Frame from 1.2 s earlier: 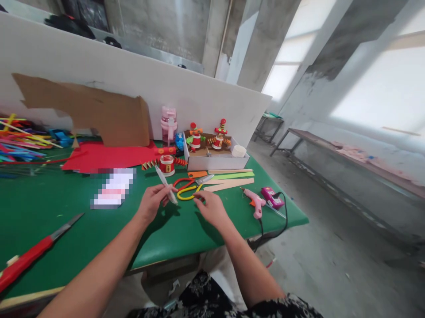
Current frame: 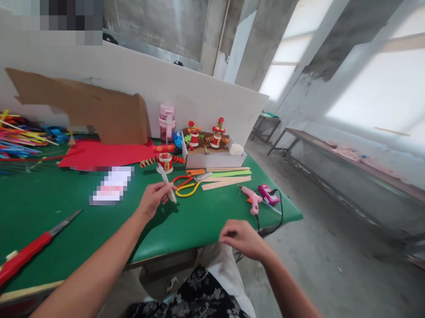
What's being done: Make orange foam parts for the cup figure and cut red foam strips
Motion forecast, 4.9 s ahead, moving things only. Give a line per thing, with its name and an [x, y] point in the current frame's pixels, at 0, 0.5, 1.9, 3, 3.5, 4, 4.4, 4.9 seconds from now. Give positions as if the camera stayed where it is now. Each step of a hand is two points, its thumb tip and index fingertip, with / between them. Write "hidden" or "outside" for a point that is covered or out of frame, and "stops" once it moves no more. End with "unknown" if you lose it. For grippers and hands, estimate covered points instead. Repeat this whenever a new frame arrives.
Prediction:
right hand: [218, 236]/[220, 243] [307, 298]/outside [218, 207]/[216, 202] [228, 211]/[222, 208] [224, 202]/[222, 197] [223, 213]/[221, 206] [224, 217]/[224, 221] [258, 229]/[255, 233]

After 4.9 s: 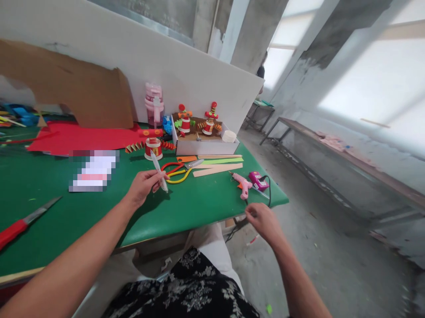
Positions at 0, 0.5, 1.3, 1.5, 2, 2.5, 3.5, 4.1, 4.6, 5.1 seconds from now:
white pen: [159, 171] [157, 171] [220, 192] [225, 190] stops
left hand: [168, 173]/[168, 180] [165, 168]/[167, 177] [225, 185]/[218, 197] [214, 183]/[206, 192] [161, 168]/[165, 170] [158, 157]/[173, 167] [140, 135]/[129, 134] [139, 136]/[132, 136] [140, 133]/[138, 134] [140, 135]/[144, 132]
right hand: [247, 212]/[244, 215] [306, 237]/[297, 243] [294, 231]/[289, 233] [299, 228]/[295, 232] [210, 174]/[212, 154] [133, 177]/[126, 157] [178, 149]/[173, 149] [176, 149]/[171, 150] [176, 150]/[171, 150] [175, 140]/[172, 135]

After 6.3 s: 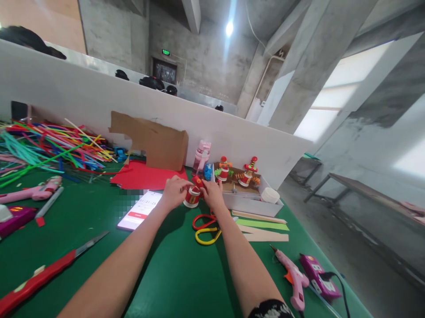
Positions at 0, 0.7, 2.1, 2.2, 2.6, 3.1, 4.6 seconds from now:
left hand: [187, 188]/[194, 186] [191, 194]/[198, 191] [185, 188]/[189, 190] [187, 189]/[189, 191] [188, 190]/[189, 192] [187, 189]/[189, 192] [198, 200]/[192, 202]
right hand: [202, 187]/[199, 180] [203, 188]/[200, 181] [202, 188]/[199, 181] [202, 188]/[198, 181] [201, 189]/[196, 182] [201, 188]/[198, 178] [198, 208]/[197, 210]

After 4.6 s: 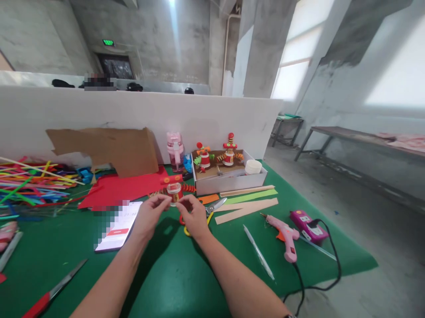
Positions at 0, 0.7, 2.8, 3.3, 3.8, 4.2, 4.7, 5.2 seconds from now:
green foam strip: [249, 197] [249, 197] [249, 197] [249, 197] [233, 178] [209, 193] [201, 194] [194, 195]
left hand: [172, 196]/[170, 200] [177, 212]/[179, 200] unknown
right hand: [175, 204]/[176, 206] [170, 215]/[180, 210] [198, 193]/[189, 183] [197, 197]/[186, 186] [200, 193]/[195, 191] [198, 186]/[197, 189] [201, 183]/[192, 189] [209, 180]/[208, 194]

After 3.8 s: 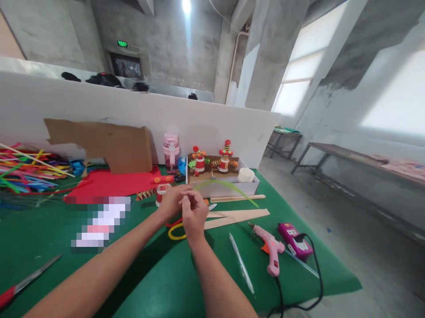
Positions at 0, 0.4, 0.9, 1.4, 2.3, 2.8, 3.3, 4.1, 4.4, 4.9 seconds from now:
green foam strip: [222, 183] [194, 196] [184, 197] [179, 197] [209, 200] [216, 200] stops
pale orange foam strip: [235, 219] [235, 219] [235, 219] [235, 219] [235, 219] [227, 212] [218, 204] [150, 296] [150, 300] [147, 309]
left hand: [195, 193]/[193, 189] [165, 205]/[169, 204] [163, 207]/[157, 218] [152, 203]/[146, 206] unknown
right hand: [185, 194]/[181, 192] [185, 188]/[184, 190] [188, 184]/[179, 190] [197, 183]/[195, 197] [161, 209]/[154, 198] [161, 209]/[153, 199] [166, 202]/[167, 189] [144, 308]/[146, 286] [149, 307]/[147, 292] outside/[154, 314]

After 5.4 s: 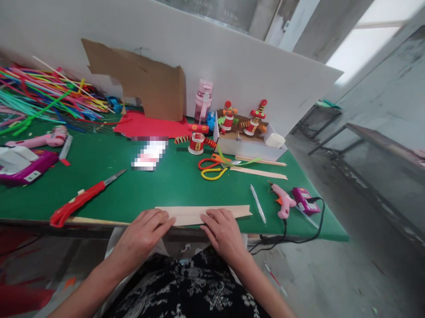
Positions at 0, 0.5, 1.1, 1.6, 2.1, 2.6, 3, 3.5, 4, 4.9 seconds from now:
left hand: [159, 225]/[175, 220] [176, 228]/[184, 221] [175, 227]/[186, 220] [180, 223]/[187, 221] [174, 218]/[179, 220] [169, 212]/[167, 218] [169, 209]/[164, 216] [169, 209]/[165, 216] [169, 215]/[192, 214] [168, 219]/[191, 216]
right hand: [202, 225]/[199, 217] [193, 228]/[189, 219] [189, 235]/[188, 217] [192, 223]/[190, 223] [204, 220]/[201, 221] [219, 215]/[218, 218] [219, 214]/[222, 219] [219, 214]/[222, 219] [219, 214]/[223, 218] [235, 213]/[234, 214]

